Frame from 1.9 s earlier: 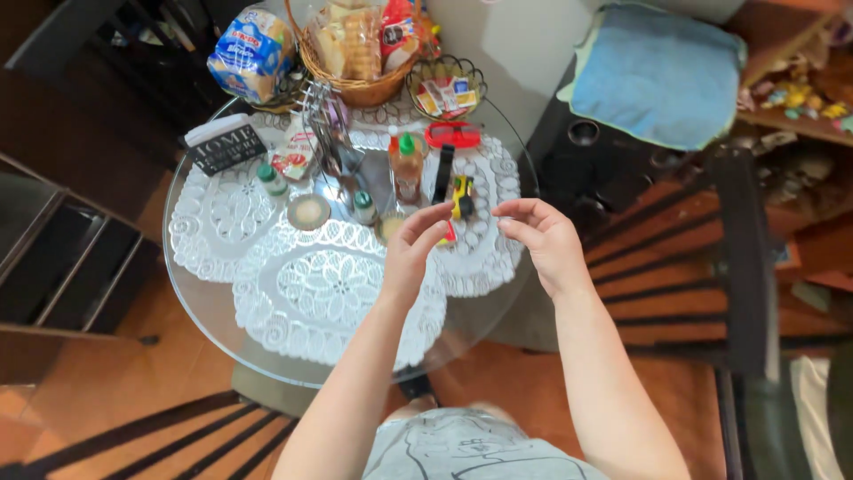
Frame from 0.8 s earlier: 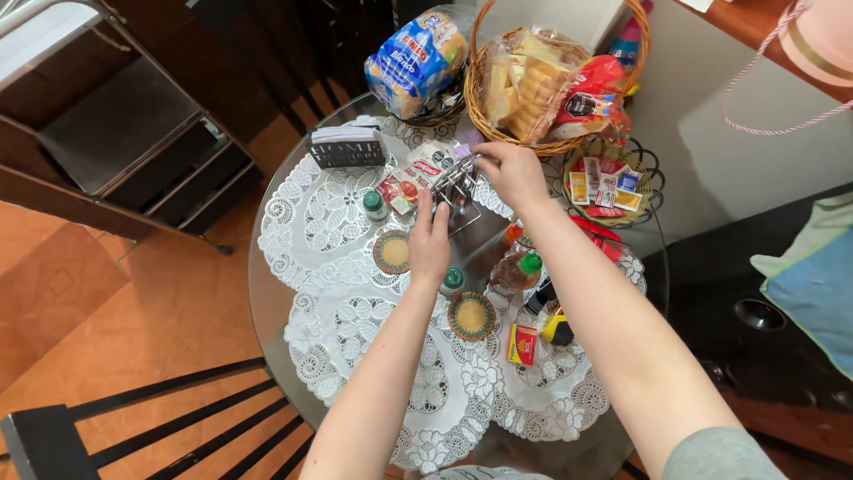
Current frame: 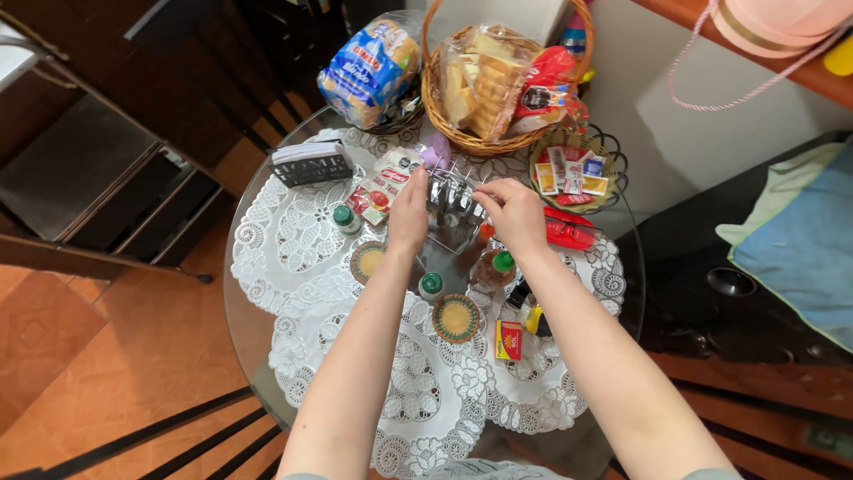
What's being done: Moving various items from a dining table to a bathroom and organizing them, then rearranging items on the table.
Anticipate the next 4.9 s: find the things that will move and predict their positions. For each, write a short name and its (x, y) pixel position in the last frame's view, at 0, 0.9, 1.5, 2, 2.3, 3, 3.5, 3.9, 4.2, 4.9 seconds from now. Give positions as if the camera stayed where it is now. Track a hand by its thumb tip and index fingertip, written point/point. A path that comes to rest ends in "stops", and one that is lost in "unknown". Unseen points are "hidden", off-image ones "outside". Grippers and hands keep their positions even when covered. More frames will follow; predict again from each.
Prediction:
sriracha bottle with green cap: (493, 271) (491, 273) (503, 261) (546, 236) (551, 243) (544, 241) stops
small hot sauce bottle with white cap: (485, 232) (494, 223) (528, 219) (529, 206) stops
yellow and black battery-powered device: (537, 320) (537, 320) (537, 320) (537, 320) (537, 320) (547, 303) (578, 287) (570, 282) (565, 289) (565, 289)
shaker with green lid: (431, 287) (431, 287) (431, 287) (431, 287) (431, 287) (431, 287) (431, 287) (431, 287) (427, 269) (442, 254)
left hand: (421, 174)/(421, 167) (504, 292)/(491, 247) (510, 270)/(508, 241) (561, 244)/(555, 216) (562, 251)/(556, 221) (509, 321)/(500, 287) (518, 315)/(510, 280) (518, 311)/(511, 279) (445, 286)/(440, 260) (414, 281)/(392, 247)
right hand: (475, 196)/(479, 189) (495, 222)/(501, 204) (534, 222)/(545, 191) (565, 233)/(569, 214) (567, 257)/(573, 238) (519, 305)/(582, 287) (550, 298)/(600, 274) (542, 293)/(592, 268) (508, 317)/(550, 297) (434, 349)/(448, 307)

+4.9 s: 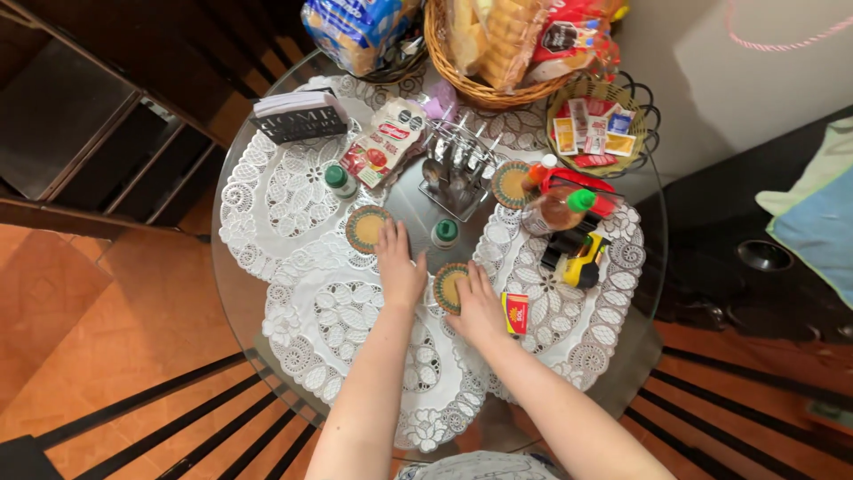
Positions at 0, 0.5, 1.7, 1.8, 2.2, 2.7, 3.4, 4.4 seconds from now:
yellow and black battery-powered device: (582, 261) (582, 261) (582, 261) (582, 261) (582, 261) (583, 257) (584, 252) (679, 473)
red and yellow matchbox: (514, 313) (514, 313) (499, 284) (463, 267) (406, 230) (400, 250) stops
round woven coaster: (368, 229) (338, 248) (350, 236) stops
left hand: (423, 253)/(398, 219) (372, 215)/(329, 196) (436, 277)/(413, 240) (423, 274)/(393, 239) (405, 273)/(372, 245) (473, 273)/(465, 234) (533, 271)/(521, 226) (680, 469)/(683, 431)
right hand: (448, 320)/(459, 277) (444, 299)/(467, 267) (492, 292)/(512, 259) (458, 278)/(462, 249) (419, 249)/(401, 221) (547, 242)/(568, 222) (565, 258)/(609, 245) outside/(711, 461)

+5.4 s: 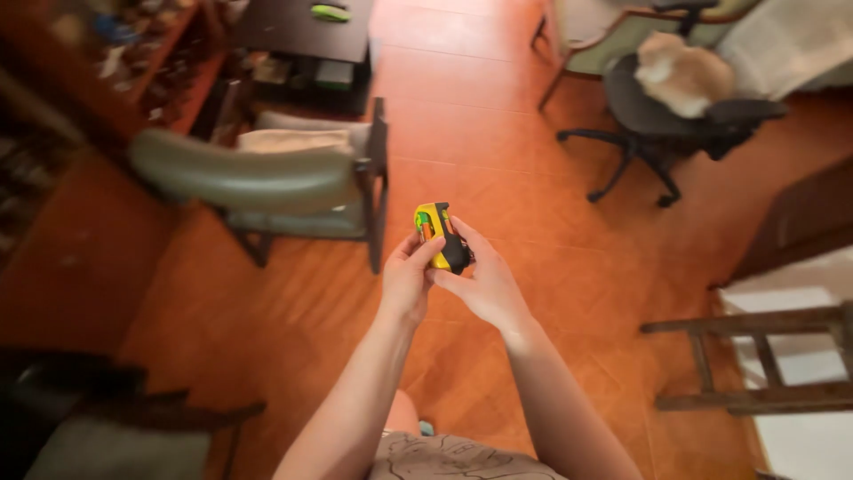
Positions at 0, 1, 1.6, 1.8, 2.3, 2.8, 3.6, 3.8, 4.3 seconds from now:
yellow and black battery-powered device: (441, 237) (574, 3) outside outside outside outside outside outside outside
left hand: (437, 239)/(437, 228) (523, 80)/(522, 77) (442, 44)/(436, 40) (406, 41)/(401, 40) (344, 47)/(347, 50) (316, 40)/(330, 52) (303, 36)/(316, 44) (284, 19)/(295, 27) (255, 26)/(264, 32)
right hand: (432, 275)/(456, 220) (531, 91)/(537, 66) (455, 48)/(449, 29) (428, 37)/(423, 19) (376, 42)/(375, 29) (348, 62)/(347, 41) (344, 89)/(335, 76) (327, 80)/(317, 61) (284, 43)/(281, 47)

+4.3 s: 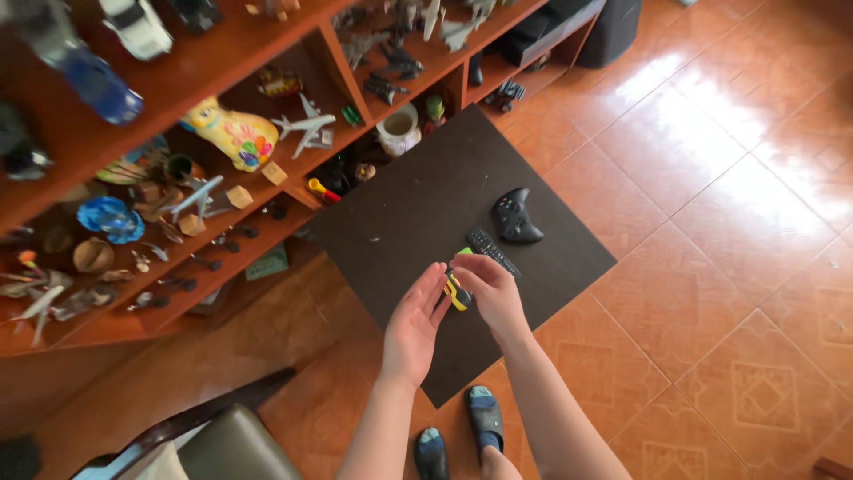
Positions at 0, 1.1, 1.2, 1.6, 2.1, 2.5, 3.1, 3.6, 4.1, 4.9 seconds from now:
left hand: (414, 290)/(436, 264) (394, 222)/(412, 184) (393, 206)/(407, 167) (370, 205)/(374, 160) (324, 282)/(294, 243) (275, 367)/(235, 329) outside outside outside outside
right hand: (460, 271)/(459, 258) (445, 218)/(433, 194) (441, 195)/(431, 164) (406, 181)/(383, 151) (333, 246)/(293, 226) (273, 321)/(239, 317) outside outside outside outside

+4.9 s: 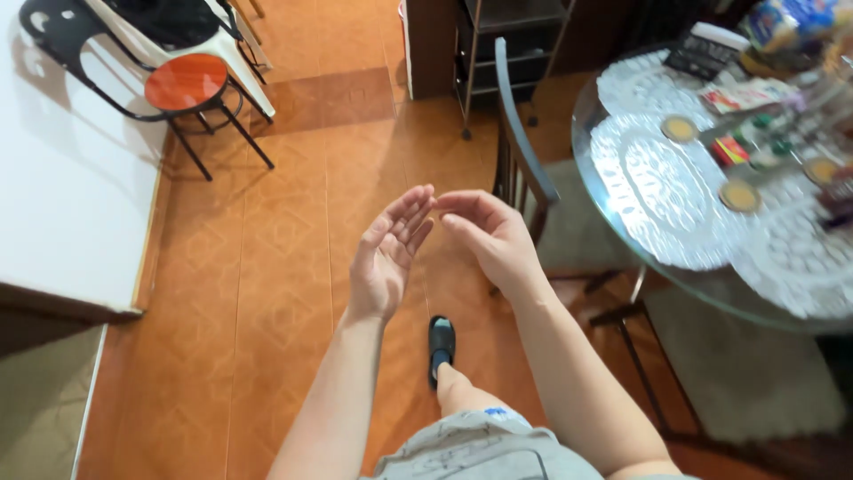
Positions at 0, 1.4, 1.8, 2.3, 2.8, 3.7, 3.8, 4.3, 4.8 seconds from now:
metal cutlery rack: (816, 117) (816, 117) (816, 117) (816, 117) (816, 117) outside outside outside outside
left hand: (380, 218)/(415, 190) outside outside outside/(694, 9) (758, 139)/(770, 152) (797, 211)/(813, 210) (805, 209)/(819, 209) (816, 199)/(822, 197) (816, 196)/(821, 195)
right hand: (448, 219)/(441, 202) outside outside (680, 10)/(698, 12) (761, 172)/(778, 180) outside outside outside outside

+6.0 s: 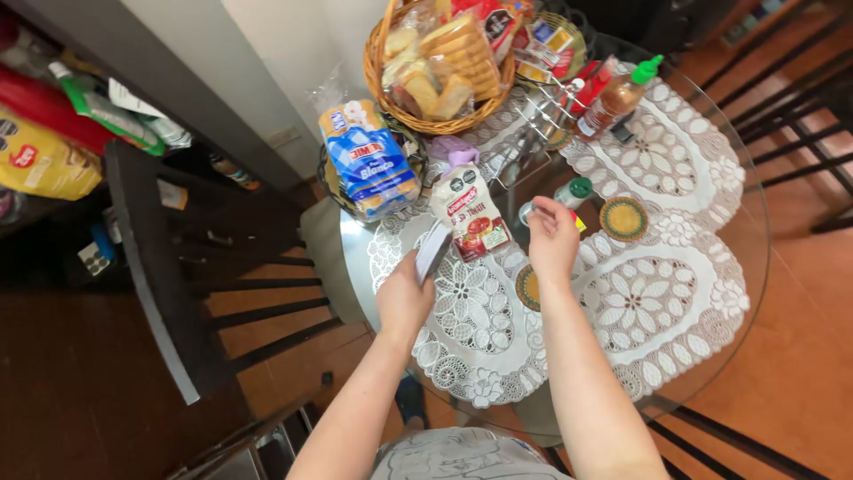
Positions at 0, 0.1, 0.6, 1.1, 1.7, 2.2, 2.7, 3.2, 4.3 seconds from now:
round woven coaster: (530, 287) (530, 287) (530, 287) (530, 287) (530, 287) (530, 287) hidden hidden (515, 260)
black HOME napkin holder with napkins: (433, 251) (453, 248) (529, 203) (526, 219) (573, 208) stops
tomato sauce pouch: (469, 213) (469, 213) (469, 213) (469, 213) (480, 257) (492, 262) (444, 110) (413, 105) (354, 112)
left hand: (429, 278)/(416, 250) (448, 276)/(436, 243) (514, 226)/(511, 198) (515, 239)/(509, 210) (452, 280)/(433, 262) (467, 278)/(451, 250) (416, 224)/(373, 170) (419, 211)/(381, 153) (477, 301)/(471, 255)
right hand: (532, 213)/(538, 199) (538, 218)/(543, 207) (555, 255)/(558, 242) (554, 265)/(555, 254) (486, 264)/(496, 242) (526, 254)/(530, 245) (481, 134)/(482, 126) (448, 138)/(457, 121) (489, 283)/(515, 255)

